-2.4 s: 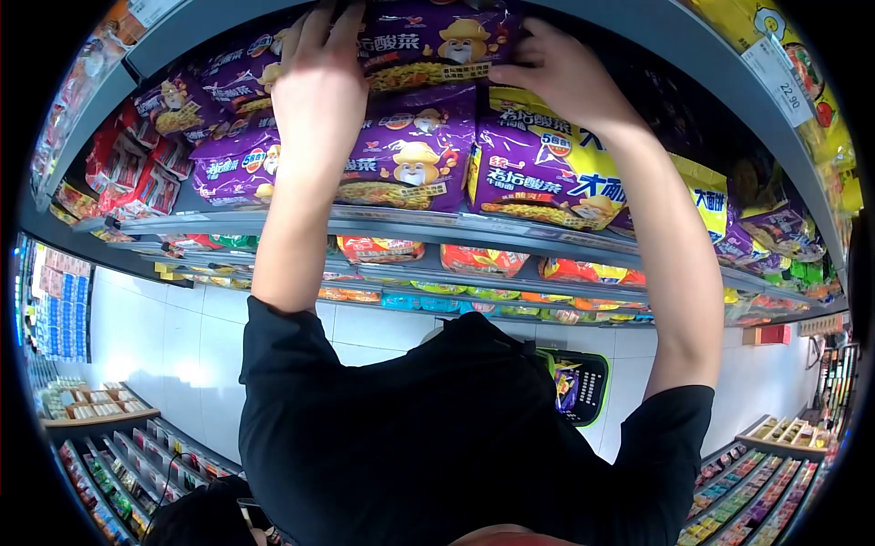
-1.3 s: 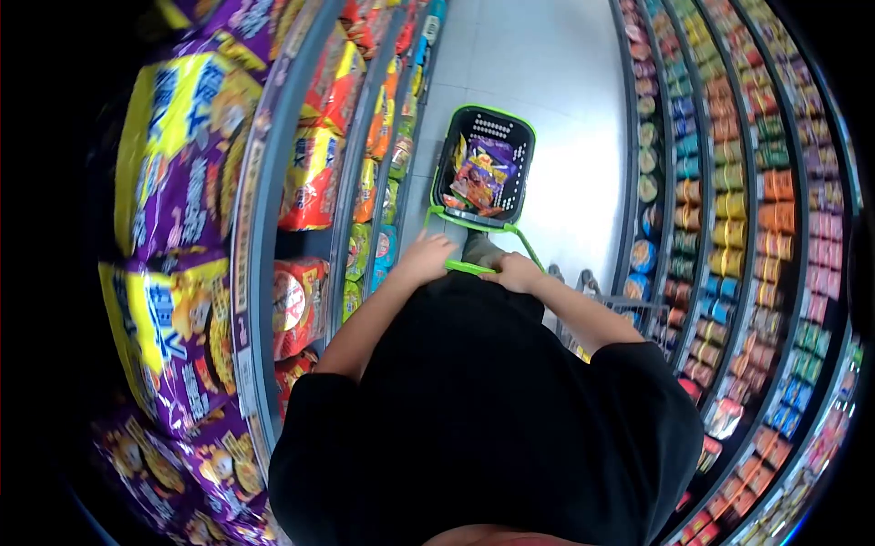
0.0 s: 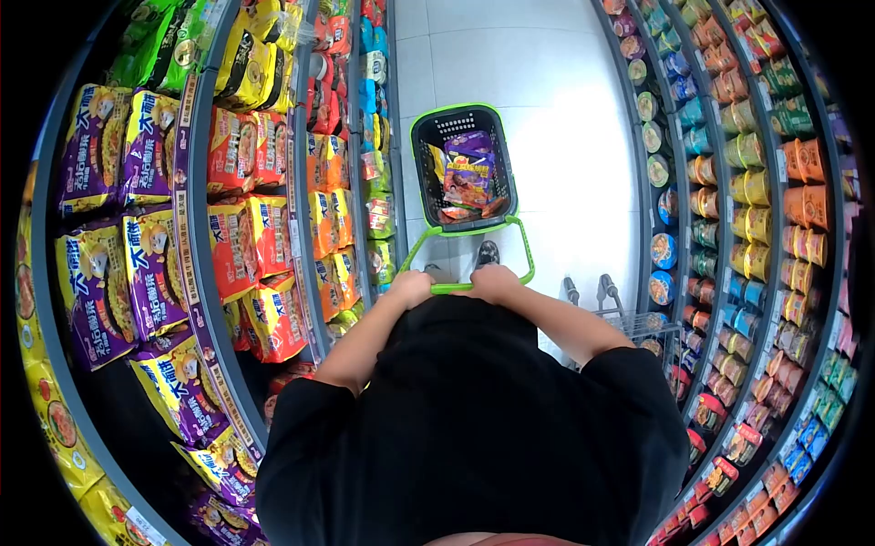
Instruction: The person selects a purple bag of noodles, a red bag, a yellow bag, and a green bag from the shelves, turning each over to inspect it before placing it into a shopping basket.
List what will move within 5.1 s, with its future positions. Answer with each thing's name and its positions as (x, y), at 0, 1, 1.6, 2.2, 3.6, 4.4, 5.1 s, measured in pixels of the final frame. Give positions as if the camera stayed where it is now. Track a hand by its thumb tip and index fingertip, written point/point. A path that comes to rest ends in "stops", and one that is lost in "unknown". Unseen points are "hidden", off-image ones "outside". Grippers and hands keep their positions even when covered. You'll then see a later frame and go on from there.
green and black wheeled shopping basket: (463, 167) (413, 269) (424, 360) (443, 441) (447, 522) (453, 534) (458, 511)
purple stinky tofu snail noodle bag: (466, 180) (466, 180) (466, 180) (466, 180) (466, 180) (466, 180) (466, 487)
left hand: (433, 289)/(429, 288) (419, 363)/(416, 357) (434, 429)/(427, 420) (444, 477)/(441, 470) (453, 536)/(452, 533) outside outside
right hand: (452, 293)/(481, 287) (446, 368)/(458, 356) (462, 423)/(472, 411) (466, 482)/(474, 473) (470, 533)/(477, 527) outside (477, 488)/(482, 481)

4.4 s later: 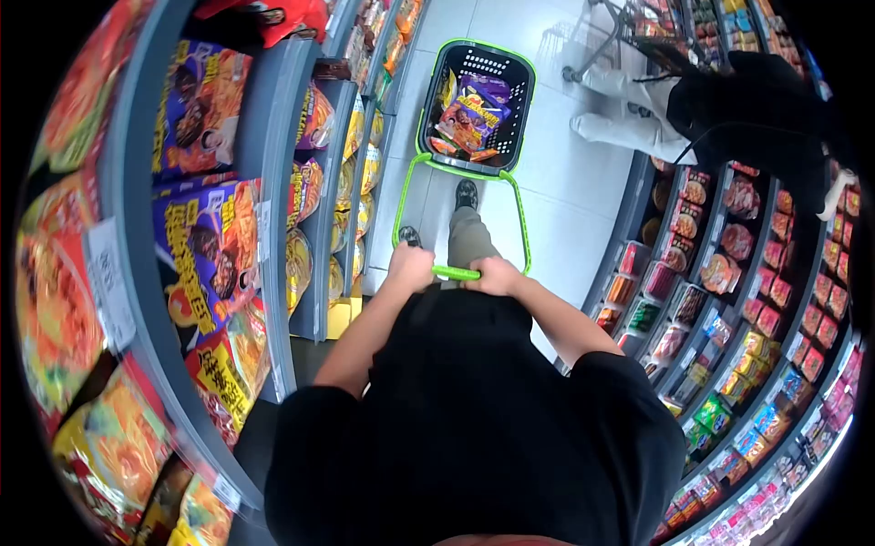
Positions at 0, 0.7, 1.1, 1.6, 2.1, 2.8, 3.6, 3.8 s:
green and black wheeled shopping basket: (476, 109) (469, 117) (473, 100) (494, 143) stops
purple stinky tofu snail noodle bag: (470, 123) (459, 141) (465, 122) (498, 237) (329, 235) (314, 293) (328, 290) (330, 292)
left hand: (427, 267)/(425, 265) (424, 288)/(422, 285) (436, 276)/(437, 252) (430, 254)/(395, 155) (335, 335)/(305, 291) (329, 368)/(291, 314) (339, 374)/(295, 320) (340, 378)/(296, 320)
right hand: (463, 285)/(475, 277) (484, 143)/(493, 134) (474, 147)/(481, 147) (569, 265)/(589, 234) (467, 214)/(409, 200) unknown

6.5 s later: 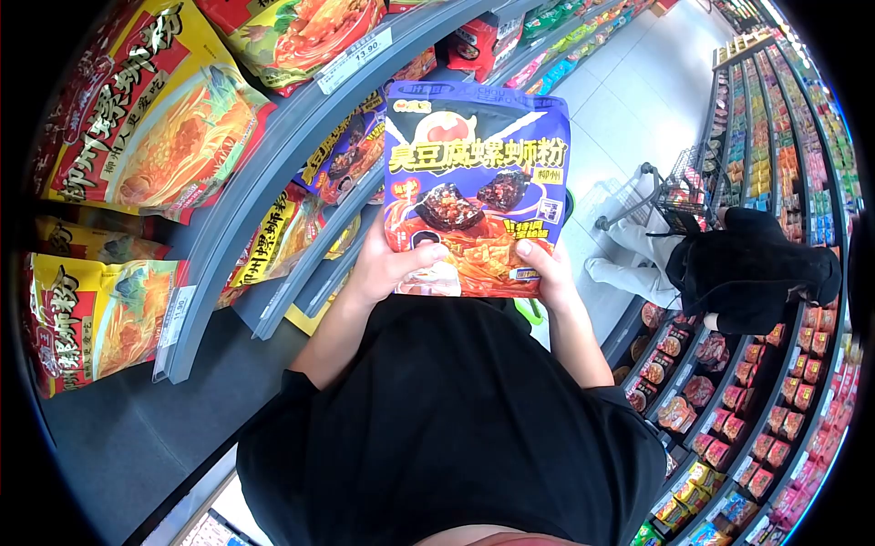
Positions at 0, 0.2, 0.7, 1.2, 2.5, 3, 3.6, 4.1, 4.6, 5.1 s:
green and black wheeled shopping basket: (563, 202) (563, 202) (563, 202) (563, 202) (563, 202) (548, 228) (486, 282) (454, 374) (407, 458) (358, 493)
purple stinky tofu snail noodle bag: (476, 190) (477, 189) (557, 187) (552, 142) (432, 85) (432, 85) (432, 85) (432, 85) (432, 85) hidden
left hand: (440, 246)/(429, 195) (439, 246)/(428, 195) (572, 295)/(595, 263) (515, 196)/(490, 133) (493, 231)/(489, 222) (495, 294)/(475, 278) (451, 355)/(433, 337) (422, 413)/(408, 397) (391, 462)/(381, 449) (342, 483)/(336, 470)

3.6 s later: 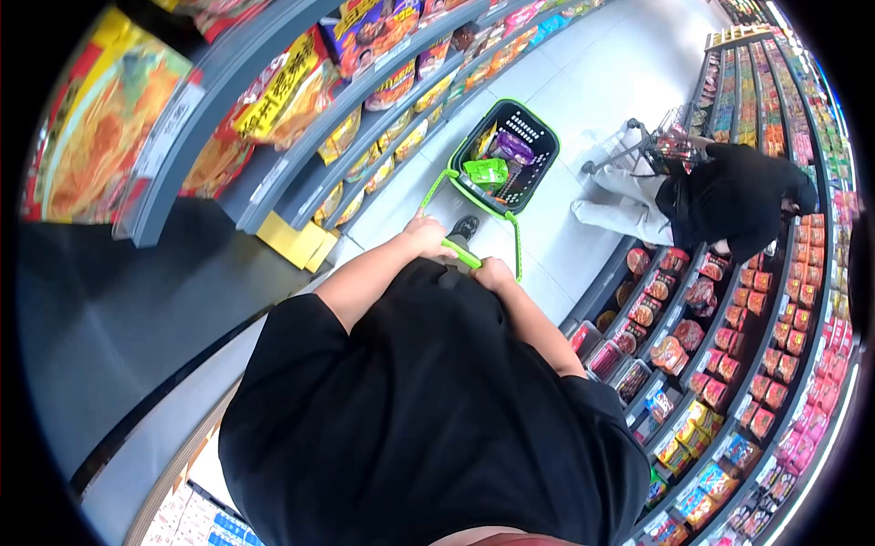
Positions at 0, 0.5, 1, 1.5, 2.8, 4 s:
green and black wheeled shopping basket: (503, 157) (472, 242) (424, 339) (366, 397) (292, 490) (263, 494)
left hand: (456, 255)/(435, 238) (421, 327)/(404, 312) (384, 391)/(372, 377) (328, 424)/(322, 410) (285, 491)/(277, 477) (248, 494)/(243, 483)
right hand: (471, 268)/(481, 267) (443, 333)/(452, 329) (408, 390)/(418, 384) (355, 428)/(365, 422) (302, 489)/(308, 485) (261, 502)/(268, 500)

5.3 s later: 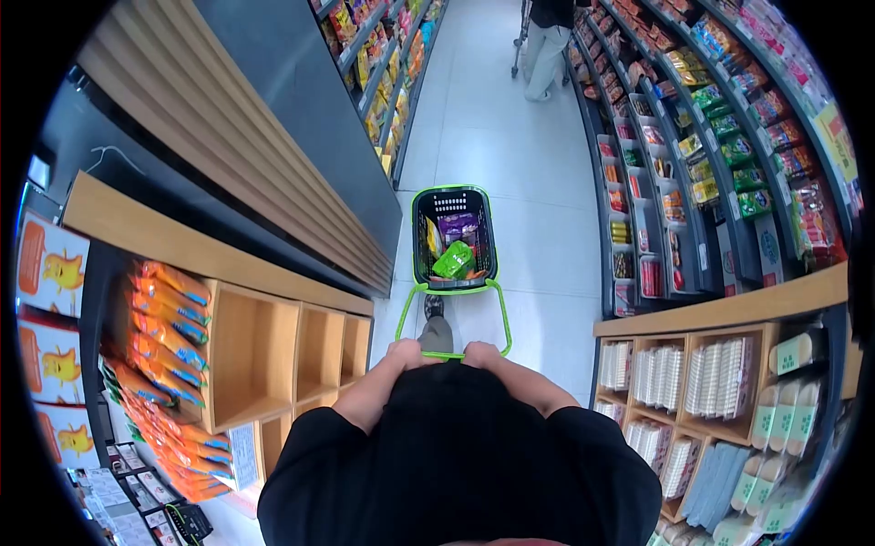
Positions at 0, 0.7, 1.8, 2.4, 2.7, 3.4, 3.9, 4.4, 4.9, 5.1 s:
green and black wheeled shopping basket: (454, 239) (427, 124) (445, 32) (445, 6) outside outside outside outside outside outside
left hand: (440, 359)/(416, 352) (416, 217)/(397, 220) (439, 75)/(425, 83) (445, 33)/(432, 41) (449, 18)/(437, 26) outside outside outside outside outside
right hand: (462, 361)/(467, 355) (441, 223)/(447, 224) (466, 85)/(470, 89) (467, 42)/(471, 45) (468, 27)/(472, 29) (460, 7)/(466, 9) (455, 5)/(457, 9) (446, 3)/(451, 8) outside outside

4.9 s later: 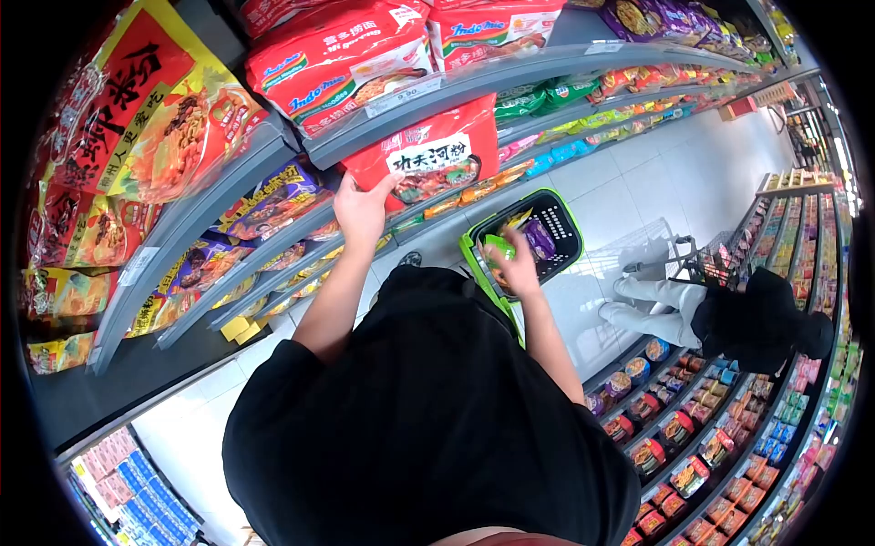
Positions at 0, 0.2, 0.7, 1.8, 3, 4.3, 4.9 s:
red Gong Fu He Fen noodle multipack: (427, 157) (448, 193) (504, 228) (516, 242) (519, 244) (526, 218) (575, 272)
left hand: (396, 172)/(376, 166) (422, 207)/(411, 196) (433, 212)/(457, 195) (459, 216)/(484, 198) (467, 217)/(487, 201) (521, 241)/(512, 171) (573, 345)/(596, 348)
right hand: (489, 246)/(506, 227) (517, 214)/(529, 179) (588, 258)/(578, 230) unknown

